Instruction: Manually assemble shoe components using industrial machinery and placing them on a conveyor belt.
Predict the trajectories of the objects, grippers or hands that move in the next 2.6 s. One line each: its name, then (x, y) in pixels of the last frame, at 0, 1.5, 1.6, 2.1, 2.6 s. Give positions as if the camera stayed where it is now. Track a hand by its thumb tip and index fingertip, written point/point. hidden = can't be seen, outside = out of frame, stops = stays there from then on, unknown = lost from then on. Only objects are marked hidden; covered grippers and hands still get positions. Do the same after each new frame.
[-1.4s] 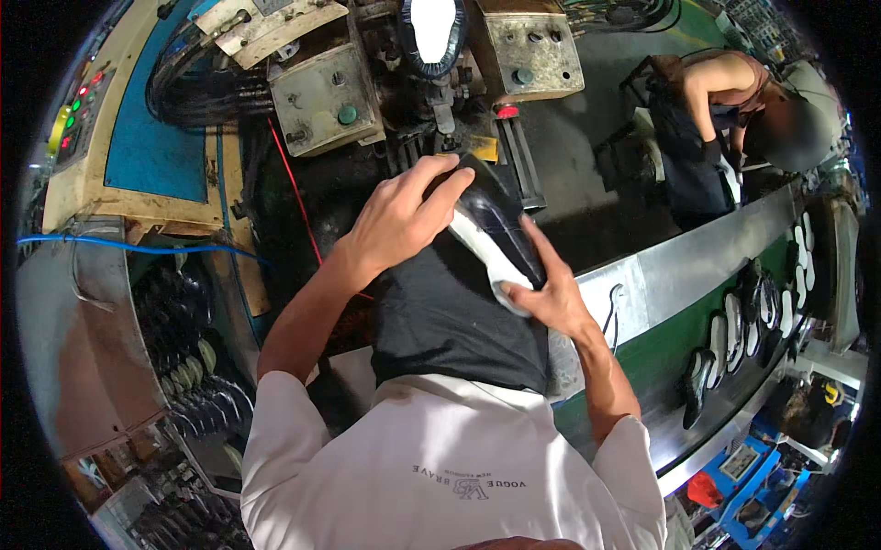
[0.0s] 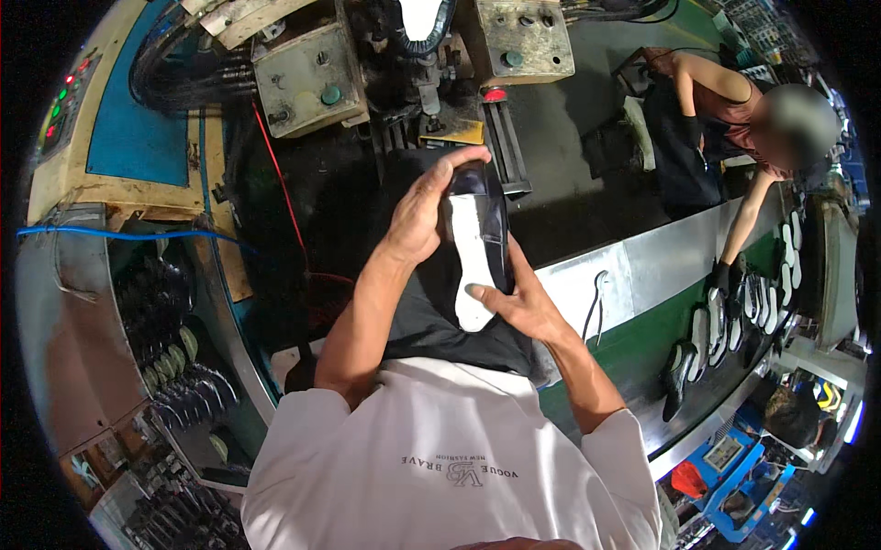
black shoe with white insole: (475, 247) (490, 265) (493, 264) (488, 264) (485, 263)
left hand: (442, 161)/(479, 152) (488, 214)/(480, 174) (490, 218)/(479, 175) (480, 198)/(478, 168) (487, 178)/(498, 168)
right hand: (473, 293)/(498, 225) (495, 177)/(483, 176) (503, 176)/(490, 174) (491, 176)/(477, 175) (490, 174)/(476, 173)

